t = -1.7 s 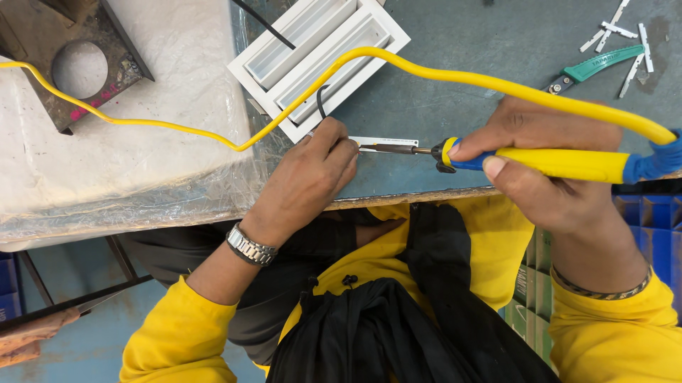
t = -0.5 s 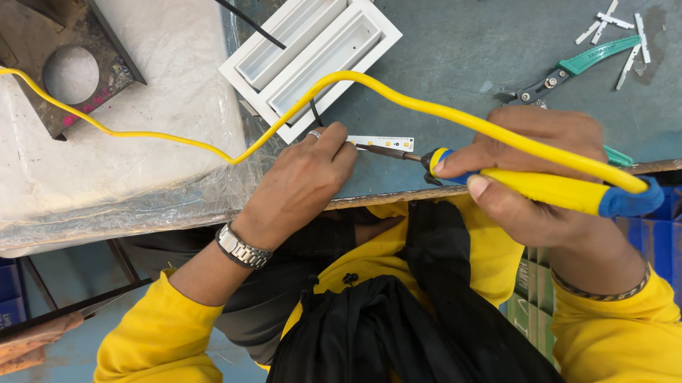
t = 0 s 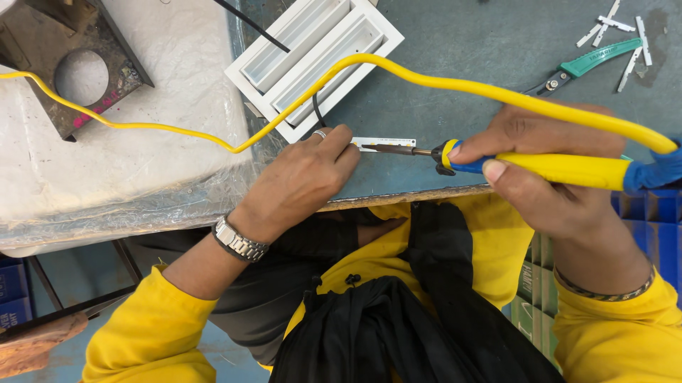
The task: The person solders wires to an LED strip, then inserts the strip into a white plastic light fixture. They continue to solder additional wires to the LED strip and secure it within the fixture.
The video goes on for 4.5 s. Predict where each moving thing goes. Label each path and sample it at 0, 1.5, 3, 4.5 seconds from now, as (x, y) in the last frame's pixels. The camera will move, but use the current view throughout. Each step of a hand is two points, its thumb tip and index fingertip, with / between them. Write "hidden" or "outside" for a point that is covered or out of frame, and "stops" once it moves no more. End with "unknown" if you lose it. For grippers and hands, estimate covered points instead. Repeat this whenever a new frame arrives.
yellow and blue soldering iron: (511, 163) (507, 166) (527, 160) (449, 123)
white LED strip: (373, 144) (375, 143) (373, 144) (323, 169)
left hand: (341, 163)/(337, 160) (342, 170)/(340, 158) (340, 170)/(339, 159) (321, 158)/(317, 148)
right hand: (491, 164)/(471, 149) (490, 165)/(472, 149) (506, 157)/(493, 133) (465, 141)/(440, 105)

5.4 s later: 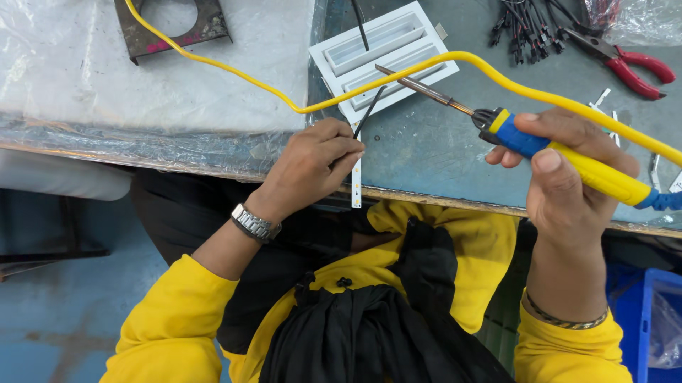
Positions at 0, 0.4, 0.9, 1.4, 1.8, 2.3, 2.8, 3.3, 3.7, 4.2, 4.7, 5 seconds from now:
yellow and blue soldering iron: (527, 140) (543, 111) (533, 89) (539, 115) (582, 130) hidden hidden hidden hidden hidden hidden hidden
white LED strip: (357, 168) (361, 135) (354, 128) (351, 124) (356, 127) (377, 120) (382, 116) (373, 125) (356, 139) (367, 118) stops
black wire: (370, 109) (374, 88) (376, 72) (378, 80) (386, 84) (404, 72) (403, 74) (395, 82) (383, 81) (382, 66) stops
left hand: (359, 158)/(360, 149) (360, 127)/(363, 117) (353, 119)/(355, 110) (353, 123)/(359, 111) (365, 122)/(367, 112) (387, 112)/(386, 104) (391, 109)/(389, 105) (379, 123)/(381, 112) (367, 129)/(369, 116) (362, 116)/(364, 106) (363, 120)/(367, 112) (366, 119)/(367, 111)
right hand: (544, 154)/(524, 127) (570, 131)/(546, 94) (560, 104)/(539, 71) (568, 129)/(545, 106) (620, 91)/(600, 105) unknown

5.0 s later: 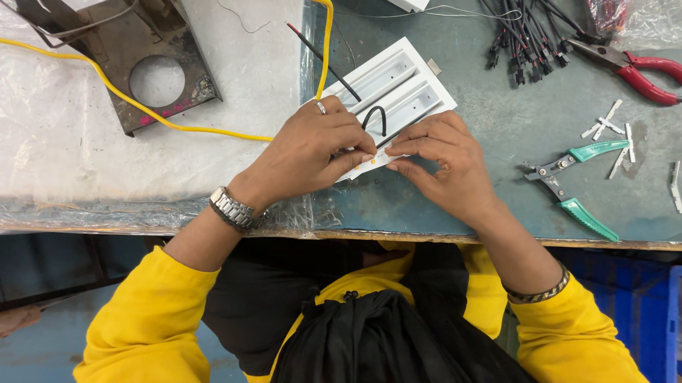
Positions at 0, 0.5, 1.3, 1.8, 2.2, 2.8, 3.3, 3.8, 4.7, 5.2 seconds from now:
white LED strip: (369, 163) (361, 164) (376, 151) (374, 155) (369, 155) (371, 157) (368, 158) (370, 158) (357, 150) (357, 149)
left hand: (366, 161)/(366, 154) (362, 157)/(375, 148) (367, 158)/(360, 147) (350, 157)/(354, 150) (357, 157)/(369, 144) (361, 155)/(370, 131) (355, 160)/(362, 149) (359, 164)/(362, 153) (346, 155)/(347, 144) (347, 154)/(340, 143)
right hand: (392, 166)/(391, 151) (392, 164)/(392, 148) (389, 159)/(390, 144) (380, 162)/(388, 152) (380, 163)/(394, 142) (381, 164)/(396, 140) (376, 164)/(395, 136) (377, 165)/(396, 135) (370, 155)/(383, 114) (373, 156)/(381, 111)

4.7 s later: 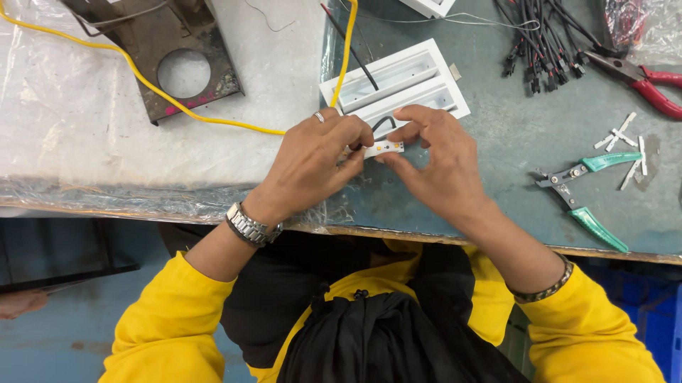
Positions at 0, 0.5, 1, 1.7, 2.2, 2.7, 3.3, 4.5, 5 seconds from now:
white LED strip: (372, 150) (371, 149) (373, 151) (366, 152) (367, 151) (371, 149) (375, 147) (387, 145) (382, 146)
black wire: (383, 119) (380, 116) (381, 120) (377, 112) (377, 111) (378, 112) (381, 112) (392, 109) (387, 113)
left hand: (361, 154)/(362, 143) (362, 153)/(356, 141) (362, 159)/(364, 146) (358, 150)/(359, 142) (355, 150)/(359, 143) (360, 152)/(361, 143) (363, 155)/(363, 146) (374, 150)/(374, 141) (368, 152)/(368, 144)
right hand: (384, 156)/(400, 115) (386, 156)/(398, 112) (384, 161)/(394, 122) (382, 161)/(394, 121) (381, 161)/(393, 119) (385, 158)/(395, 118) (389, 162)/(402, 118) outside unknown

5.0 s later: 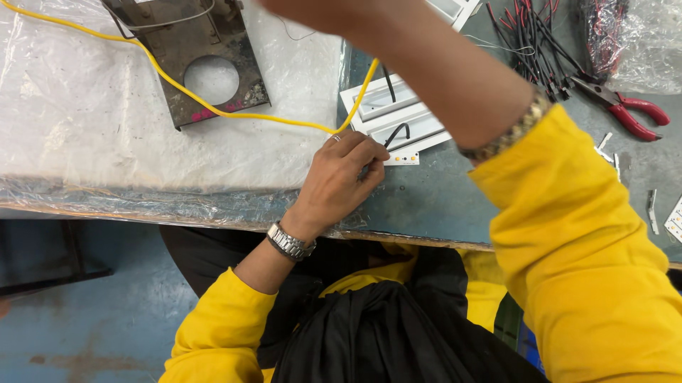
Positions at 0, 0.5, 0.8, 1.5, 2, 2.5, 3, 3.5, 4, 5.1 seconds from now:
yellow and blue soldering iron: hidden hidden (602, 75) (557, 169) (528, 191) (513, 196) (506, 208) (521, 205) (513, 208) (513, 217)
white LED strip: (392, 159) (393, 157) (393, 158) (395, 159) (395, 160) (392, 161) (391, 162) (385, 162) (383, 164) (359, 168)
black wire: (399, 128) (398, 125) (399, 126) (401, 127) (401, 126) (397, 125) (397, 124) (393, 124) (385, 122) (380, 132)
left hand: (378, 163)/(380, 156) (379, 163)/(380, 156) (380, 163)/(380, 155) (382, 164)/(383, 156) (383, 161)/(384, 153) (378, 161)/(379, 152) (376, 159)/(377, 151) (372, 159)/(375, 149) (364, 154)/(369, 135) (350, 153)/(357, 141)

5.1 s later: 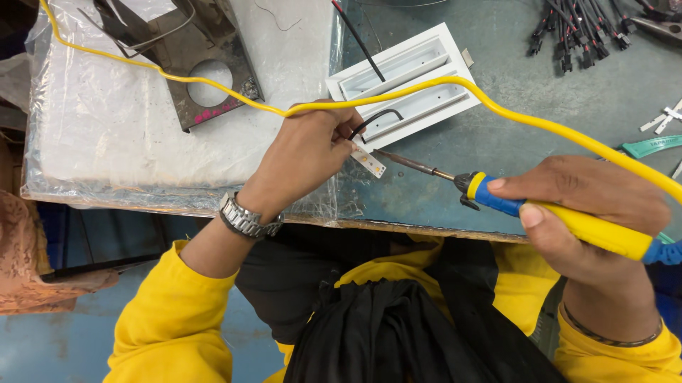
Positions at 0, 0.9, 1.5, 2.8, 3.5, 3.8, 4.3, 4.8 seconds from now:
yellow and blue soldering iron: (514, 202) (524, 190) (506, 182) (509, 189) (490, 189) (483, 199) (496, 190) (486, 192)
white LED strip: (359, 154) (381, 147) (382, 146) (386, 145) stops
black wire: (378, 114) (387, 109) (388, 105) (391, 104) stops
left hand: (347, 140)/(356, 126) (363, 135)/(367, 126) (368, 136)/(364, 128) (371, 133)/(370, 125) (371, 135)/(373, 125) (372, 135)/(373, 125) stops
right hand: (517, 205)/(507, 182) (532, 194)/(517, 167) (515, 185)/(498, 163) (509, 189)/(494, 167) (496, 191)/(478, 170) (488, 199)/(467, 179) (498, 186)/(487, 165) (486, 190)/(471, 170)

